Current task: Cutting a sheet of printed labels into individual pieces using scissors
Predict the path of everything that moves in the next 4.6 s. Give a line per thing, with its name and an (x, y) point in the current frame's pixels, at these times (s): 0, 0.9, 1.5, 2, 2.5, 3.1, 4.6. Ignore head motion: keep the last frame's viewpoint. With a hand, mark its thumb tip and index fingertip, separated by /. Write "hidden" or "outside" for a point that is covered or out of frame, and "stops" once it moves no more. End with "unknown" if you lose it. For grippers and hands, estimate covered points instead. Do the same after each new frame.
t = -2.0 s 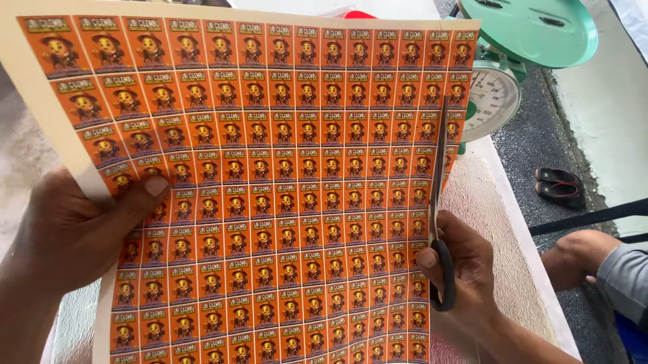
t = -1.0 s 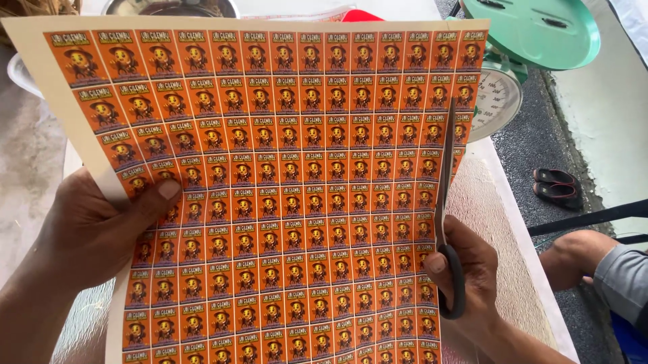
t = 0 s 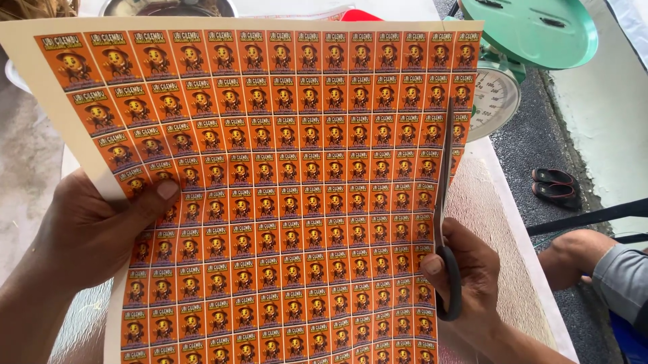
black-handled scissors: (440, 220) (450, 212) (446, 217) (440, 209) (458, 206) (455, 206) (459, 194)
sheet of orange labels: (278, 207) (285, 227) (284, 234) (279, 232) (292, 237) (289, 236) (294, 250)
left hand: (171, 192)/(176, 189) (178, 210)/(185, 221) (176, 219)/(177, 234) (167, 216)/(169, 235) (185, 221)/(190, 232) (184, 219)/(189, 231) (194, 231)/(206, 235)
right hand: (424, 256)/(410, 237) (441, 249)/(425, 236) (438, 251)/(419, 232) (429, 246)/(416, 232) (447, 242)/(430, 230) (440, 242)/(436, 233) (448, 228)/(444, 229)

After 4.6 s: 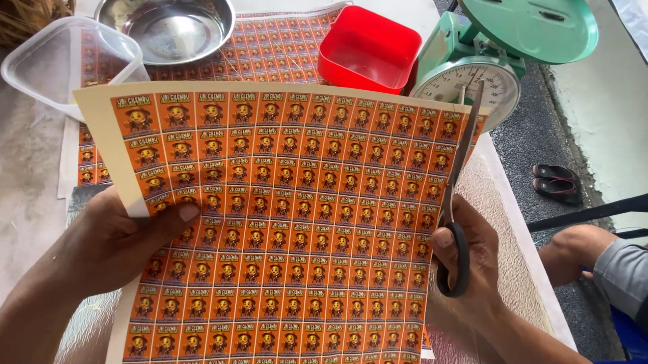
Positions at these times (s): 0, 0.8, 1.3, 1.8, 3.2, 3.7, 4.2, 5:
black-handled scissors: (450, 200) (460, 198) (457, 195) (457, 194) (457, 195) (460, 196) (456, 192) (448, 180)
sheet of orange labels: (286, 238) (301, 248) (292, 245) (292, 244) (291, 246) (299, 248) (272, 236) (183, 238)
left hand: (188, 214)/(199, 218) (198, 234)/(211, 236) (187, 235)/(206, 231) (187, 233)/(208, 229) (194, 236)/(198, 243) (203, 238)/(208, 243) (173, 231)/(188, 225) (93, 199)/(86, 207)
right hand: (435, 232)/(431, 231) (451, 229)/(432, 190) (439, 224)/(438, 216) (446, 228)/(427, 197) (445, 227)/(430, 200) (451, 230)/(429, 194) (441, 228)/(432, 218) (414, 209)/(427, 194)

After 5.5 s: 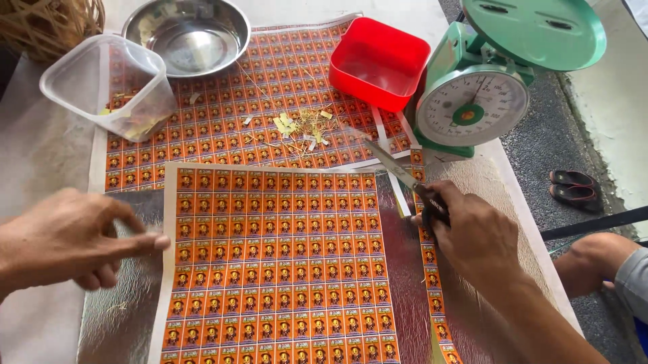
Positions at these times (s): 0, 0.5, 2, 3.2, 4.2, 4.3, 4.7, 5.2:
black-handled scissors: (410, 182) (415, 179) (432, 164) (419, 209) (394, 225) (394, 223) (396, 220) (408, 208)
sheet of orange labels: (275, 273) (311, 273) (316, 282) stops
strip of orange labels: (430, 268) (430, 268) (430, 237) (367, 158) (347, 141) (348, 138) (316, 139) (88, 205)
left hand: (171, 233)/(167, 225) (203, 245)/(233, 187) (398, 158)/(398, 151) (341, 16)/(341, 22) outside/(314, 7) outside/(309, 2) outside (365, 132)/(358, 149)
right hand: (433, 218)/(438, 188) (435, 216)/(436, 183) (425, 192)/(436, 175) (390, 255)/(400, 228) (372, 270)/(383, 243) (372, 269)/(383, 243) (375, 265)/(384, 241) (403, 228)/(394, 223)

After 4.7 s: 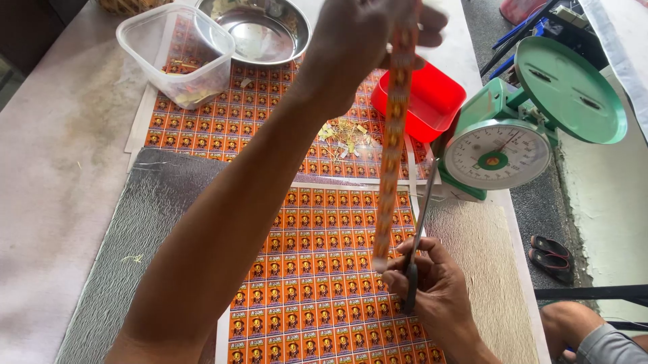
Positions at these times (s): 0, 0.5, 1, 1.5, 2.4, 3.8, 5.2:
black-handled scissors: (417, 238) (433, 229) (416, 235) (420, 161) (395, 164) (413, 145) (411, 197)
strip of orange labels: (393, 142) (173, 148) (217, 233) (199, 205) (229, 215) (183, 240) (138, 194)
left hand: (408, 0)/(423, 8) (442, 146)/(431, 159) (346, 229)/(356, 219) (356, 157)/(353, 165) (360, 161)/(369, 148) (290, 167)/(295, 149) (258, 117)/(228, 131)
right hand: (389, 274)/(401, 255) (427, 245)/(414, 240) (398, 258)/(399, 248) (405, 187)/(403, 172) (386, 178)/(378, 179) (413, 157)/(391, 160) (405, 217)/(393, 216)

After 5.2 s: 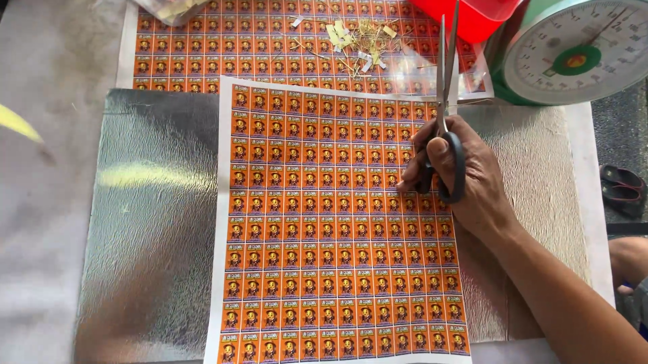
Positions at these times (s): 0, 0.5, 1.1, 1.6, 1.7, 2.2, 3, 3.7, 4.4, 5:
black-handled scissors: (442, 116) (438, 117) (405, 170) (380, 181) stops
strip of orange labels: (15, 121) (184, 220) (187, 223) (181, 222) stops
left hand: outside/(139, 20) (370, 148)/(357, 164) (350, 134)/(338, 159) (341, 126)/(333, 153) (340, 125)/(332, 153) (337, 124)/(327, 151) (343, 132)/(331, 157) stops
right hand: (432, 143)/(418, 144) (430, 145)/(414, 141) (408, 208)/(394, 200) (380, 220)/(377, 213) stops

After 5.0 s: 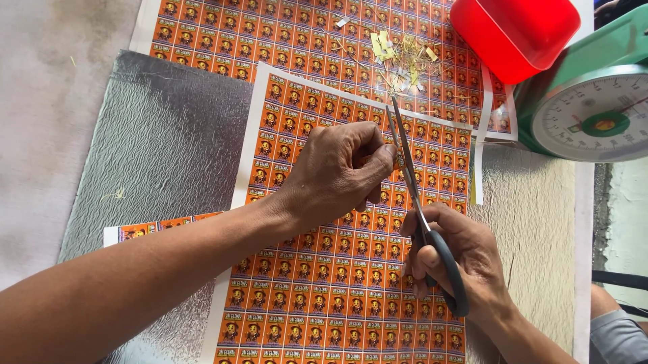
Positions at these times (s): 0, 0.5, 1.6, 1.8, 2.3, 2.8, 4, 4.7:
black-handled scissors: (418, 207) (418, 206) (429, 203) (435, 196) (451, 207) (433, 203) (426, 205) (423, 206)
strip of orange labels: (202, 216) (202, 216) (203, 223) (133, 239) (421, 122) (414, 144) (426, 155) (423, 156)
left hand: (394, 148)/(376, 174) (394, 147)/(376, 174) (384, 145)/(394, 167) (400, 163)/(413, 146) (405, 129)/(398, 152) (408, 137)/(397, 170) (415, 151)/(387, 185) (411, 152)/(376, 188)
right hand: (422, 251)/(404, 233) (422, 251)/(404, 233) (439, 253)/(409, 223) (450, 246)/(412, 219) (480, 277)/(415, 223) (456, 264)/(404, 226) (442, 260)/(405, 227) (434, 261)/(405, 229)

